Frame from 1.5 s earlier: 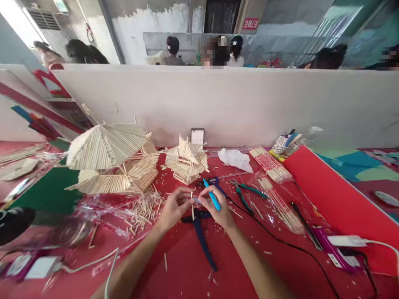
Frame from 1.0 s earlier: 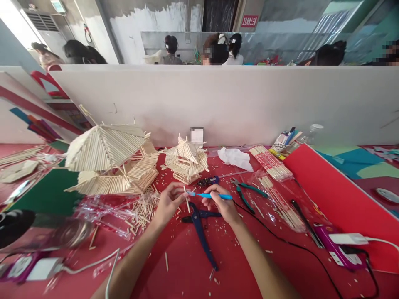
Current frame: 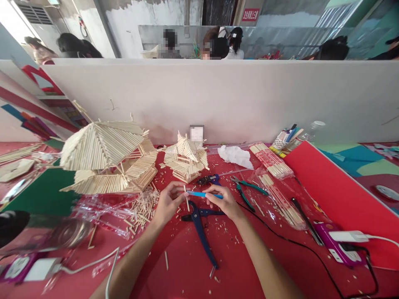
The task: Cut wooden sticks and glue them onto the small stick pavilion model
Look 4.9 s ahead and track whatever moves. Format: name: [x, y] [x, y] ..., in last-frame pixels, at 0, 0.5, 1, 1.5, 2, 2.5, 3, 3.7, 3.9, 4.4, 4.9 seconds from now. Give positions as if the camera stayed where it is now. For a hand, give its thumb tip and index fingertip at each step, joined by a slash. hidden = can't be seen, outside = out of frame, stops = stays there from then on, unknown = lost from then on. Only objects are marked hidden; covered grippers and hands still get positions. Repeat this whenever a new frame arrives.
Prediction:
dark blue cutting pliers: [199, 227] [199, 227] [199, 227] [200, 228] [204, 209] [192, 196] [191, 194] [189, 196] stops
short wooden stick: [186, 198] [187, 202] [186, 201] [182, 198] [179, 198] [179, 201] [177, 201] [174, 206] [174, 207] hidden hidden
left hand: [189, 193]/[184, 188] [191, 196]/[189, 190] [190, 194]/[188, 188] [187, 192]/[184, 186] [183, 193]/[183, 187] [184, 196]/[185, 189] [182, 194]/[184, 187] [177, 198]/[185, 190] stops
right hand: [205, 194]/[204, 196] [203, 196]/[195, 191] [201, 196]/[192, 187] [192, 218]/[200, 206] [208, 216]/[206, 209] [197, 197]/[196, 200] [195, 197]/[195, 196] [192, 201]/[193, 199] [191, 201]/[194, 198] [188, 200]/[196, 198] [188, 200]/[199, 200]

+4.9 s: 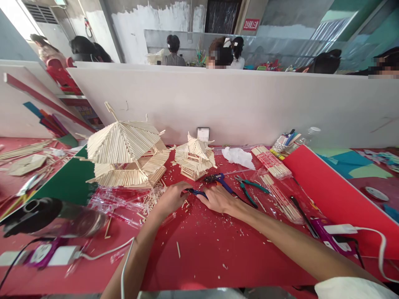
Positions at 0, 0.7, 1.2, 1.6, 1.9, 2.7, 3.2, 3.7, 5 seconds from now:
dark blue cutting pliers: [199, 194] [199, 194] [201, 206] [203, 217] stops
blue hot glue gun: [217, 179] [217, 179] [217, 179] [217, 179] [217, 179] [237, 185] [234, 173] [224, 166] [222, 167]
left hand: [185, 194]/[195, 189] [186, 191]/[195, 190] [183, 187]/[186, 189] [186, 187]/[191, 188] [186, 186]/[190, 187] [183, 182]/[186, 181] [184, 183]/[186, 181] stops
right hand: [198, 195]/[206, 196] [198, 195]/[208, 199] [204, 210]/[209, 201] [206, 199]/[213, 192] [221, 181]/[227, 182] [241, 188]/[235, 186] [228, 176]/[230, 179] [216, 166]/[223, 173] [214, 167]/[220, 176]

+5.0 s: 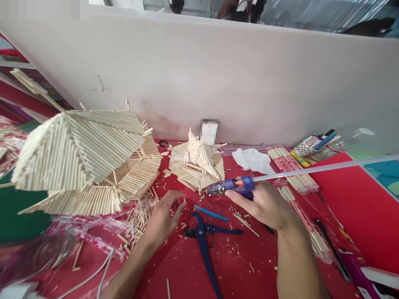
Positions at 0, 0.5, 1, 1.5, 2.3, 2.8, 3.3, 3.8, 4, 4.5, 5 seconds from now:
blue hot glue gun: [234, 185] [235, 187] [234, 184] [234, 185] [243, 186] [239, 191] [235, 198] [219, 197] stops
short wooden stick: [185, 200] [185, 200] [196, 193] [198, 192] [199, 191] [200, 191] hidden hidden hidden hidden hidden
left hand: [183, 203]/[185, 199] [183, 202]/[184, 198] [193, 196]/[193, 192] [196, 195]/[195, 190] [195, 195]/[195, 190] [195, 194]/[195, 190] [184, 192]/[184, 189] [168, 197]/[173, 198] [175, 209]/[176, 211] [174, 206]/[180, 203] [183, 212]/[186, 204]
right hand: [225, 191]/[231, 201] [226, 192]/[227, 199] [227, 189]/[226, 196] [227, 188]/[232, 198] [236, 193]/[237, 199] [243, 201]/[246, 203] [245, 212]/[252, 215] [233, 208]/[231, 206] [231, 208]/[231, 205] [223, 220]/[229, 216] [204, 253]/[213, 226]

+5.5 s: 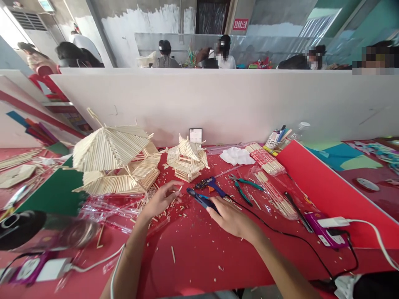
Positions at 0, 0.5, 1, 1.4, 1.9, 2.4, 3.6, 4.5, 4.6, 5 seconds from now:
dark blue cutting pliers: [204, 202] [201, 206] [195, 219] stops
short wooden stick: [176, 195] [176, 195] [176, 194] [184, 193] [196, 189] [198, 184] [195, 181] stops
left hand: [181, 193]/[183, 187] [181, 192]/[182, 187] [180, 190]/[181, 185] [188, 192]/[185, 193] [200, 186]/[198, 190] [201, 180]/[199, 186] [197, 178]/[196, 184] stops
right hand: [209, 207]/[207, 205] [204, 209]/[206, 206] [192, 222]/[201, 205] [213, 184]/[214, 184] [213, 185]/[215, 186] [217, 185]/[218, 186] [216, 183]/[219, 184] [209, 201]/[199, 197] [209, 201]/[200, 197] [204, 197]/[200, 196]

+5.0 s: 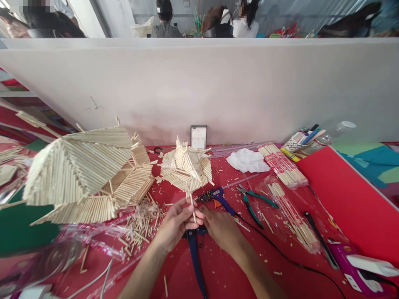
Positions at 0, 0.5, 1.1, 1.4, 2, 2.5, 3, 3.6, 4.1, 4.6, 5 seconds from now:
light blue pen: hidden hidden [220, 217] [227, 229] [214, 191] [213, 191] [212, 191] [218, 191] [210, 218] [208, 222] [209, 232]
short wooden stick: [193, 208] [193, 209] [194, 208] [193, 208] [193, 207] [193, 208] [193, 208] [194, 209] [181, 222] [180, 223] [186, 230]
left hand: [196, 206]/[196, 206] [197, 206]/[196, 206] [197, 206]/[195, 206] [197, 206]/[196, 206] [196, 205]/[196, 204] [195, 205]/[195, 204] [195, 205]/[195, 204] [197, 206]/[196, 207] [187, 221]/[184, 224] [186, 226]/[183, 224] [193, 236]/[188, 230]
right hand: [205, 215]/[200, 213] [201, 216]/[200, 214] [226, 221]/[211, 214] [227, 206]/[215, 212] [199, 194]/[199, 193] [200, 195]/[199, 195] [200, 195]/[200, 195] [206, 194]/[204, 194] [207, 219]/[200, 219] [206, 222]/[199, 224] [194, 236]/[196, 234]

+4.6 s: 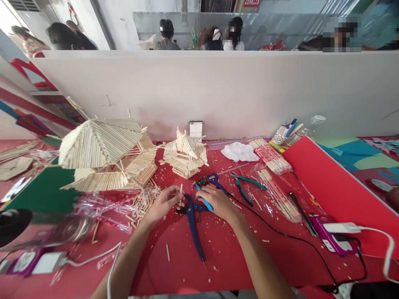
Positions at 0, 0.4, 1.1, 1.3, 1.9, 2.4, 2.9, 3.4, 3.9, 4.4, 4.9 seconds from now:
light blue pen: [204, 199] [206, 214] [208, 225] [209, 222] [207, 215] [205, 212] [208, 201] [193, 201] [196, 211] stops
dark blue cutting pliers: [191, 221] [191, 221] [191, 221] [191, 221] [191, 221] [191, 221] [191, 221] [191, 221] [191, 221] [191, 218] [197, 202]
short wooden stick: [181, 195] [186, 199] [187, 199] [184, 198] [183, 197] [184, 197] [182, 196] [175, 190] [173, 189] [177, 196] [178, 199]
left hand: [186, 195]/[183, 198] [191, 201]/[188, 201] [192, 202]/[188, 202] [190, 198]/[187, 200] [188, 198]/[184, 199] [189, 200]/[185, 201] [186, 197]/[183, 185] [177, 191]/[174, 180] [175, 191]/[174, 179] [177, 197]/[180, 185] [179, 200]/[183, 188]
right hand: [203, 199]/[197, 201] [193, 204]/[194, 204] [192, 203]/[194, 202] [197, 199]/[194, 195] [200, 195]/[196, 194] [196, 198]/[193, 197] [200, 196]/[202, 197] [195, 197]/[194, 197] [205, 202]/[205, 199] [190, 229]/[193, 205] [204, 209]/[196, 199]

